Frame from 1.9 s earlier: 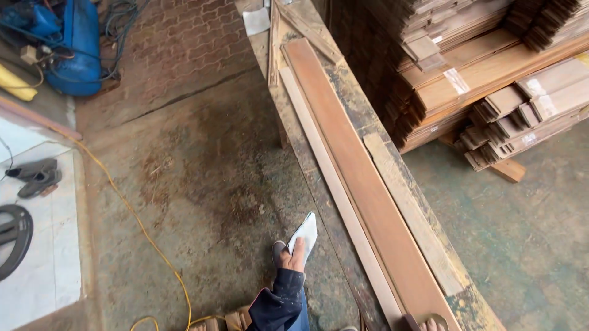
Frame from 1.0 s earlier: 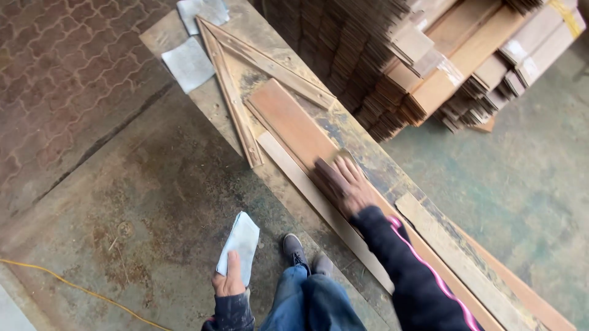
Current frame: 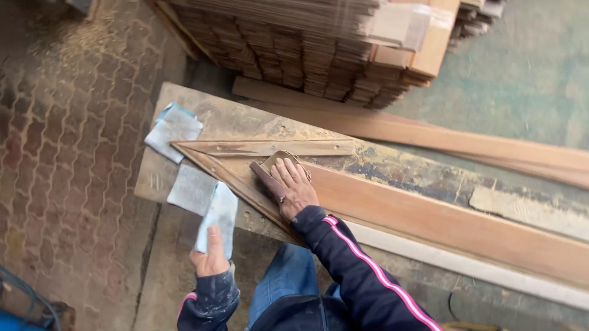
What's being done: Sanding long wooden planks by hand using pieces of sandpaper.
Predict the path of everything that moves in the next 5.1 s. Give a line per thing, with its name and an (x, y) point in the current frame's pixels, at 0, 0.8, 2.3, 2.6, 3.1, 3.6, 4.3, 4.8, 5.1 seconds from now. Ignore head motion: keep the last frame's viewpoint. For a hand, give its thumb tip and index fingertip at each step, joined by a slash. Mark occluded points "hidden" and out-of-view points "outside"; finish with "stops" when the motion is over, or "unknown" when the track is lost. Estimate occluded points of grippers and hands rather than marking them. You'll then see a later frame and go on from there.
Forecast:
folded white-blue sandpaper pad: (218, 219) (221, 148) (307, 202) (332, 211) (413, 230) (450, 237) (313, 196) (319, 192) (291, 185)
rolled brown sandpaper bundle: (272, 178) (385, 223) (511, 264) (514, 269) (517, 265) (528, 255) (398, 219) (379, 232) (505, 248)
left hand: (212, 228)/(219, 218) (216, 158)/(219, 141) (316, 227)/(320, 197) (334, 227)/(341, 203) (418, 248)/(423, 222) (452, 253)/(455, 229) (326, 215)/(324, 191) (326, 210)/(330, 187) (296, 204)/(302, 180)
right hand: (281, 192)/(269, 169) (378, 232)/(395, 213) (491, 261)/(521, 267) (493, 266)/(518, 263) (499, 263)/(513, 250) (508, 256)/(525, 246) (406, 238)/(400, 207) (383, 254)/(382, 220) (484, 246)/(509, 244)

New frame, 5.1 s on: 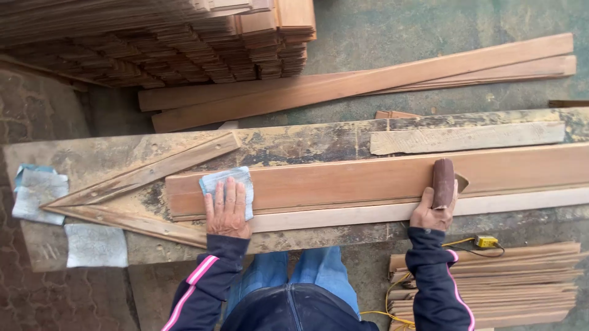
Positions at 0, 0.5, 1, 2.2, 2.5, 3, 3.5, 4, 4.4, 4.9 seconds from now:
folded white-blue sandpaper pad: (226, 192) (167, 204) (157, 210) (155, 221) (157, 223) (154, 221) (152, 219) (156, 213) (149, 220) (167, 200)
rolled brown sandpaper bundle: (445, 183) (299, 217) (235, 233) (215, 249) (320, 232) (301, 237) (242, 240) (197, 244) (311, 229) (281, 231)
left hand: (239, 209)/(235, 184) (179, 226)/(178, 194) (174, 233)/(164, 204) (177, 243)/(160, 216) (177, 243)/(160, 218) (177, 242)/(160, 216) (176, 239)/(159, 213) (173, 235)/(163, 209) (166, 238)/(156, 214) (170, 214)/(170, 196)
right hand: (426, 187)/(448, 177) (317, 227)/(289, 203) (259, 231)/(219, 227) (238, 249)/(198, 247) (335, 226)/(301, 230) (311, 237)/(280, 235) (265, 232)/(219, 237) (220, 239)/(186, 240) (331, 226)/(293, 231) (299, 225)/(261, 232)

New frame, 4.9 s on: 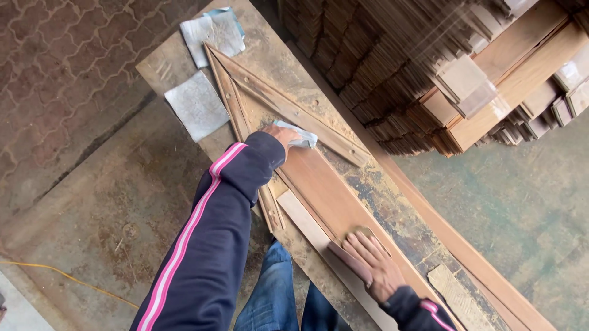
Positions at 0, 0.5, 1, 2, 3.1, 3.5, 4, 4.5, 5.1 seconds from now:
folded white-blue sandpaper pad: (294, 134) (297, 130) (291, 144) (290, 154) (292, 153) (287, 138) (249, 232) stops
rolled brown sandpaper bundle: (353, 258) (313, 196) (350, 248) (368, 269) (351, 257) (302, 164) (290, 169) (334, 216) (349, 237)
left hand: (285, 144)/(299, 134) (293, 145)/(304, 134) (287, 164)/(300, 145) (286, 171)/(298, 156) (288, 170)/(300, 153) (283, 151)/(288, 134) (244, 236)/(249, 228) stops
right hand: (367, 270)/(344, 242) (330, 213)/(311, 183) (358, 259)/(346, 233) (371, 274)/(354, 249) (361, 280)/(349, 240) (326, 192)/(307, 160) (306, 190)/(296, 171) (345, 230)/(331, 204) (367, 249)/(339, 223)

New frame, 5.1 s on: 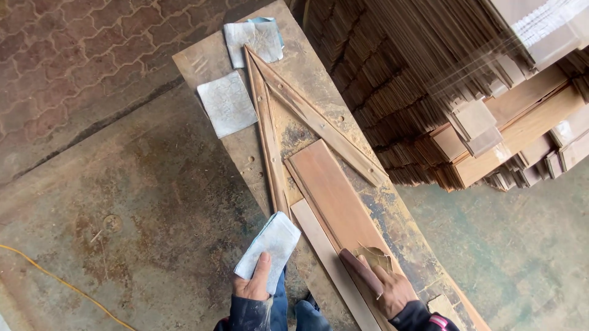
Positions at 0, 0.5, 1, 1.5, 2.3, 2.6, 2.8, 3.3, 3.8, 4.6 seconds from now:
folded white-blue sandpaper pad: (268, 251) (271, 244) (277, 240) (285, 239) (312, 201) (326, 206) (317, 197) (281, 202) (250, 195) (246, 190)
rolled brown sandpaper bundle: (364, 269) (317, 192) (335, 210) (401, 320) outside (352, 262) outside (361, 208) (321, 160) (379, 231)
left hand: (264, 255)/(267, 245) (269, 250)/(271, 237) (275, 248)/(276, 234) (282, 245)/(282, 233) (314, 209)/(309, 190) (326, 214)/(321, 197) (319, 203)/(313, 187) (281, 208)/(279, 191) (248, 201)/(248, 188) (245, 195)/(246, 183)
right hand: (381, 283)/(356, 253) (327, 215)/(324, 200) (351, 235)/(334, 203) outside/(398, 298) outside/(394, 320) (352, 283)/(359, 250) outside (372, 221)/(367, 196) (336, 181)/(324, 147) (386, 241)/(369, 217)

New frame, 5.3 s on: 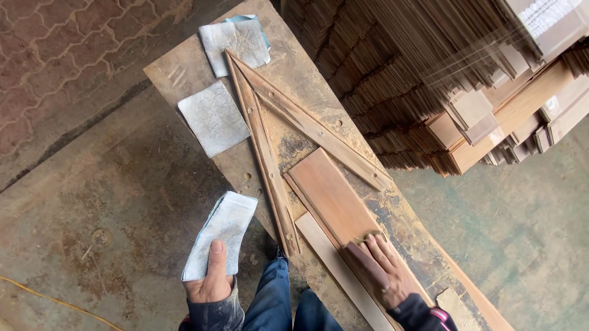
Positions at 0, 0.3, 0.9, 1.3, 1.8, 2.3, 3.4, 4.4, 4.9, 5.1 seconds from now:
folded white-blue sandpaper pad: (219, 235) (218, 240) (230, 242) (223, 242) (209, 246) (273, 198) (317, 160) (317, 160) (316, 161) (309, 164)
rolled brown sandpaper bundle: (368, 260) (307, 167) (326, 186) (330, 220) (362, 257) (370, 247) (381, 233) outside outside (423, 329)
left hand: (217, 245)/(217, 229) (217, 249)/(215, 232) (227, 252)/(227, 234) (221, 252)/(220, 235) (207, 258)/(205, 239) (272, 209)/(269, 189) (309, 187)/(325, 160) (309, 187)/(324, 162) (305, 187)/(323, 163) (301, 189)/(320, 165)
right hand: (376, 263)/(354, 245) (331, 187)/(303, 157) (345, 209)/(328, 173) (350, 234)/(323, 210) (370, 268)/(354, 244) (377, 263)/(369, 229) (378, 256)/(393, 226) outside outside (410, 330)/(431, 317)

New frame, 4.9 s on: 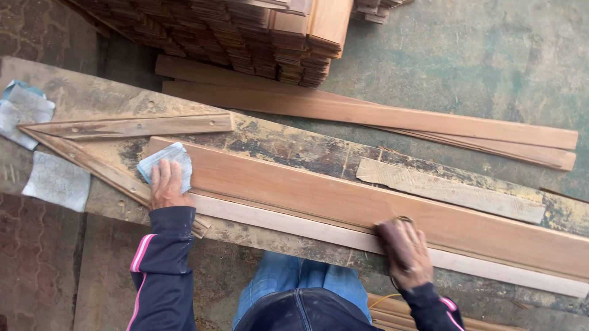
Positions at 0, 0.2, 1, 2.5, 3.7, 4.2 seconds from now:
folded white-blue sandpaper pad: (166, 166) (160, 173) (243, 257) (296, 267) (297, 192) (297, 192)
rolled brown sandpaper bundle: (394, 244) (344, 225) (345, 244) (325, 209) (398, 234) (465, 225)
left hand: (180, 191)/(172, 163) (176, 195)/(169, 167) (244, 268)/(236, 258) (302, 275)/(290, 261) (311, 207)/(303, 185) (311, 206)/(304, 184)
right hand: (389, 246)/(388, 226) (339, 232)/(339, 211) (366, 251)/(334, 234) (347, 218)/(324, 198) (414, 247)/(395, 222) (462, 234)/(462, 215)

